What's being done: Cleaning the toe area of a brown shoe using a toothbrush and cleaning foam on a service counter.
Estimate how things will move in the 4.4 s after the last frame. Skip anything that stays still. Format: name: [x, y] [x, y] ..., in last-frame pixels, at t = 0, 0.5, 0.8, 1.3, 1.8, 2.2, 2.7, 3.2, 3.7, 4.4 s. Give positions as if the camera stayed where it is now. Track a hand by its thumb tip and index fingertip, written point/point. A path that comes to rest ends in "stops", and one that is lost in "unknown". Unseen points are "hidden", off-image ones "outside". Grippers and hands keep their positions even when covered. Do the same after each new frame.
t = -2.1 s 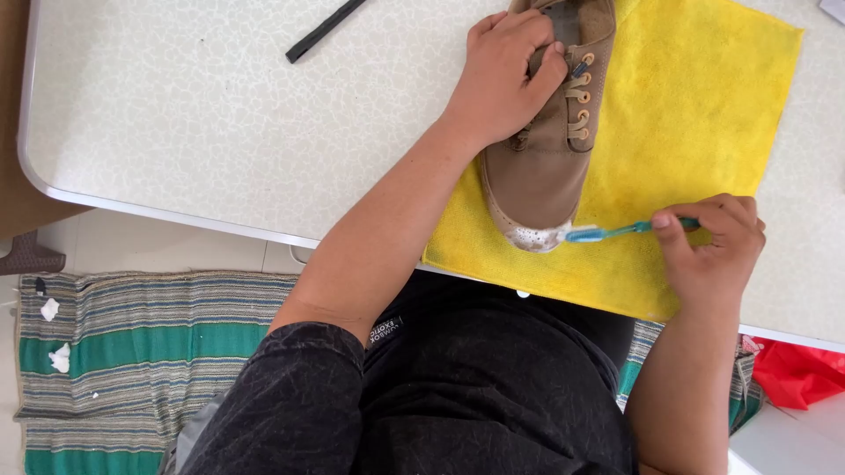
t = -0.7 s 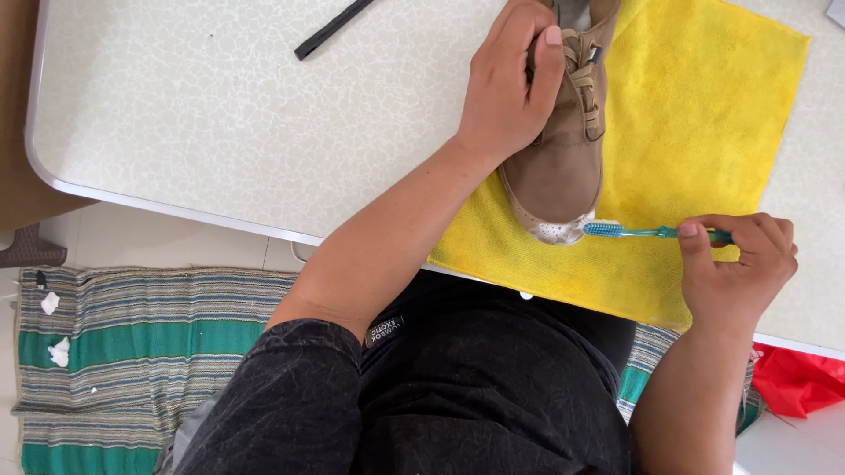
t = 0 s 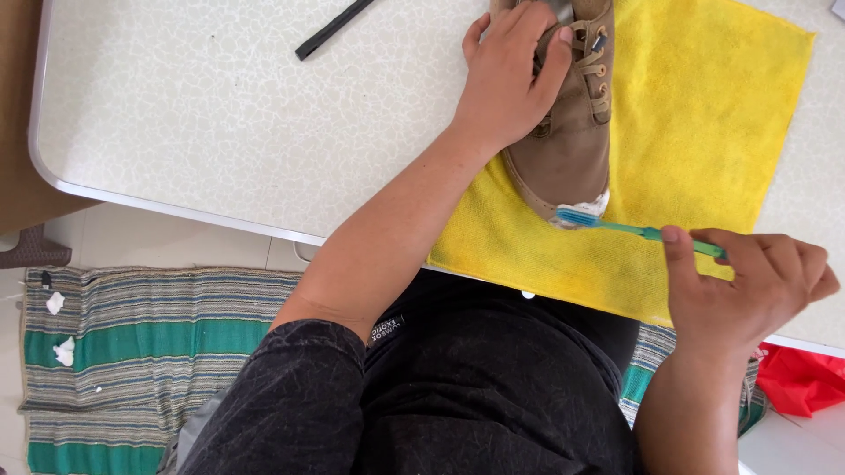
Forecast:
teal toothbrush: [647, 232] [673, 236] [681, 237] [683, 233] [673, 236] [652, 241] [634, 245] [659, 225] [650, 225] [692, 218]
right hand: [663, 220]/[700, 231] [691, 224]/[726, 239] [703, 226]/[735, 242] [705, 224]/[730, 242] [693, 225]/[715, 238] [668, 233]/[693, 241] [646, 235]/[682, 240] [678, 215]/[705, 228] [667, 214]/[706, 227] [720, 207]/[730, 233]

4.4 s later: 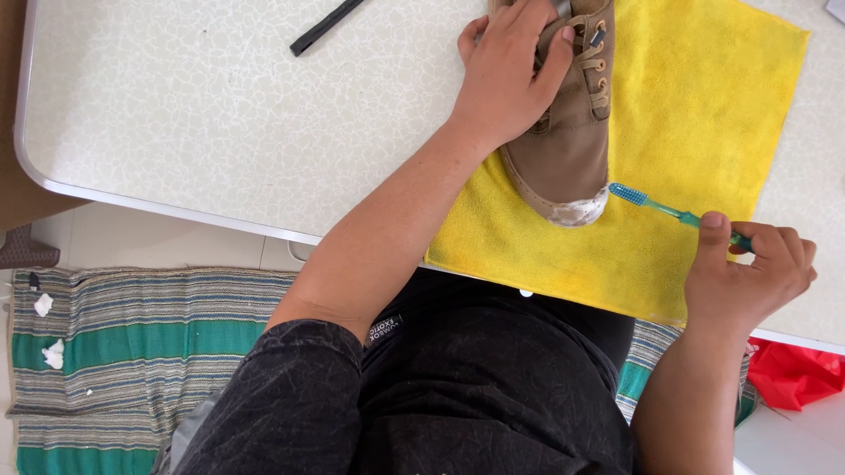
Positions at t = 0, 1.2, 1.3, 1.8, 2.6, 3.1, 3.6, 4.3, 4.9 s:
brown lace-up shoe: [565, 92] [561, 91] [559, 89] [539, 77] [539, 72] [547, 72] [553, 72] stops
teal toothbrush: [685, 216] [662, 225] [666, 228] [663, 217] [590, 231] [641, 220] [639, 220] [605, 222] [612, 226]
left hand: [560, 33]/[552, 45] [544, 28]/[537, 48] [539, 28]/[529, 48] [494, 9]/[480, 37] [492, 4]/[482, 34] [504, 6]/[493, 35] [532, 14]/[526, 33] [540, 17]/[532, 37] [539, 16]/[532, 34]
right hand: [713, 205]/[723, 232] [689, 218]/[697, 251] [699, 223]/[701, 250] [695, 216]/[691, 248] [616, 232]/[629, 245] [669, 221]/[675, 248] [662, 222]/[680, 244] [623, 223]/[653, 239] [630, 229]/[663, 242]

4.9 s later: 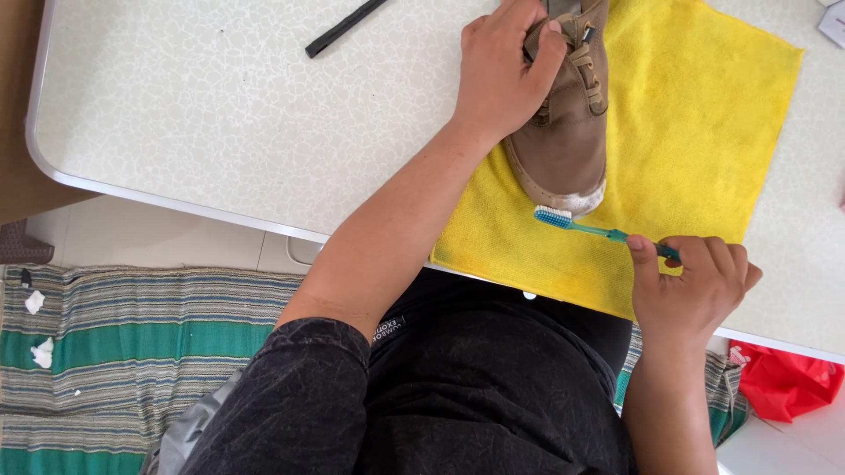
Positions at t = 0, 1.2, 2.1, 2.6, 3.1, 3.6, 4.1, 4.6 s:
teal toothbrush: [613, 234] [620, 229] [652, 229] [606, 206] [682, 222] [660, 217] [708, 226] [684, 194]
right hand: [630, 236]/[662, 250] [637, 224]/[664, 240] [666, 222]/[698, 237] [617, 203]/[663, 211] [698, 213]/[731, 224] [675, 208]/[710, 214] [727, 225]/[727, 237] [647, 217]/[682, 235]

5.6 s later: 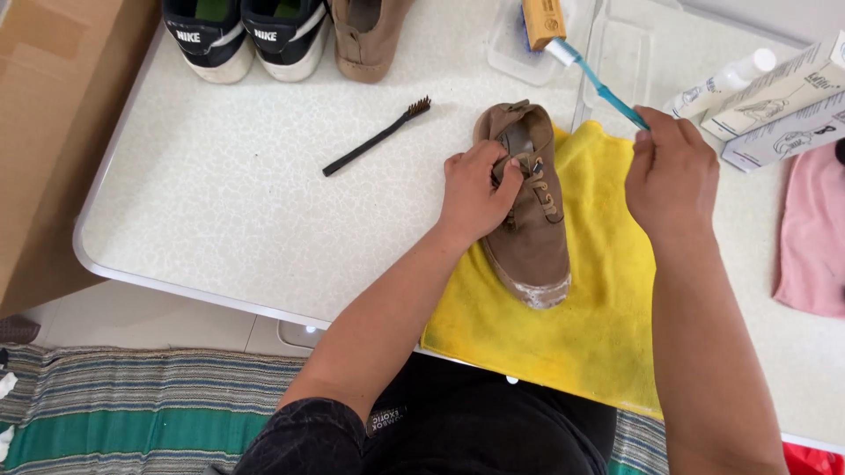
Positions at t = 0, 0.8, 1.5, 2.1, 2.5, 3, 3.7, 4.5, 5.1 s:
teal toothbrush: [605, 92] [550, 68] [605, 104] [614, 313] [591, 320] [606, 318] [596, 322] [581, 327] [599, 324]
right hand: [648, 137]/[638, 109] [599, 75]/[577, 69] [667, 128]/[641, 124] [641, 329]/[647, 321] [627, 333]/[633, 325] [632, 329]/[639, 322] [629, 335]/[641, 330] [614, 339]/[622, 332] [628, 333]/[634, 328]

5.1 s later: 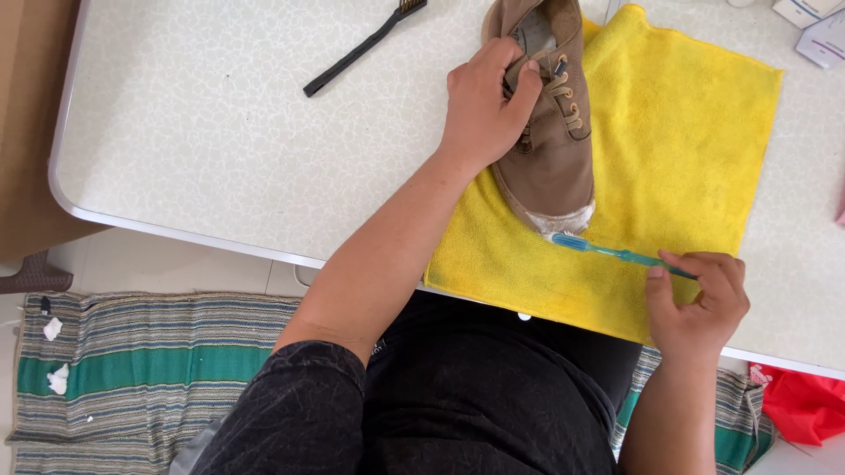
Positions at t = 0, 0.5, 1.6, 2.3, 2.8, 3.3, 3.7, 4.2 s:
brown lace-up shoe: [543, 110] [540, 110] [538, 106] [558, 131] [561, 136] [553, 130] stops
teal toothbrush: [625, 255] [635, 251] [782, 323] [608, 209] [657, 201] [743, 288] [578, 243] [630, 240]
yellow microfiber cloth: [617, 178] [617, 178] [625, 179] [650, 151] [639, 154] [626, 148] [628, 153] [632, 155]
left hand: [527, 65]/[518, 83] [527, 62]/[516, 83] [543, 76]/[544, 69] [577, 109]/[574, 102] [580, 109]/[576, 102] [573, 101]/[570, 97] stops
right hand: [658, 264]/[665, 258] [661, 263]/[667, 258] [721, 335]/[704, 343] [609, 222]/[633, 188] [648, 211]/[635, 215] [659, 240]/[638, 195] [597, 232]/[624, 184] [632, 220]/[631, 182]

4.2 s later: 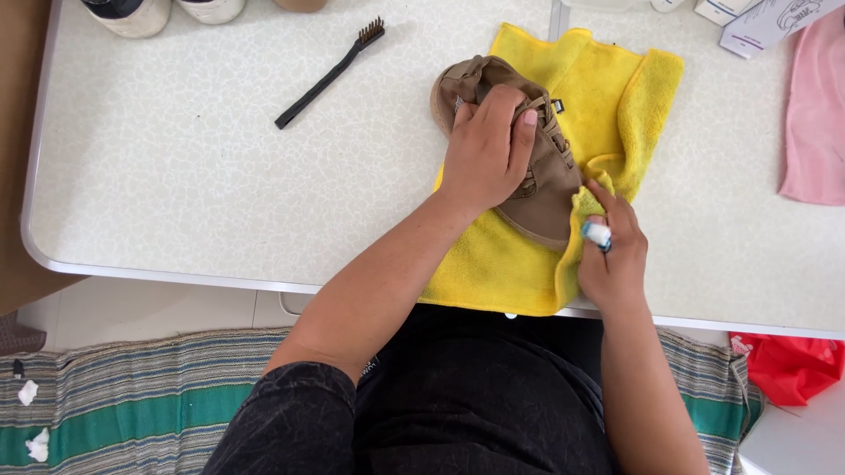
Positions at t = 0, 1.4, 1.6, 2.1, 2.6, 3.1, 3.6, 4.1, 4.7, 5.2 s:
brown lace-up shoe: [512, 145] [567, 194] [584, 236] [617, 199] [624, 185] [647, 195] [582, 168] [543, 157] [531, 153] [562, 148]
teal toothbrush: [597, 236] [790, 319] [805, 323] [786, 361] [751, 367] outside outside outside outside outside
yellow microfiber cloth: [581, 164] [546, 154] stops
left hand: [526, 115]/[524, 110] [495, 117]/[504, 132] [537, 158]/[551, 166] [572, 145]/[588, 157] [622, 79]/[657, 69] [638, 272]/[712, 187] [607, 303]/[674, 225] [630, 243]/[713, 197] [624, 229]/[639, 170] [605, 240]/[635, 179]
right hand: [597, 218]/[591, 183] [733, 271]/[720, 246] [720, 296]/[708, 200] [708, 270]/[754, 211] [726, 263]/[749, 206] [771, 157]/[727, 149] [579, 5]/outside outside outside outside

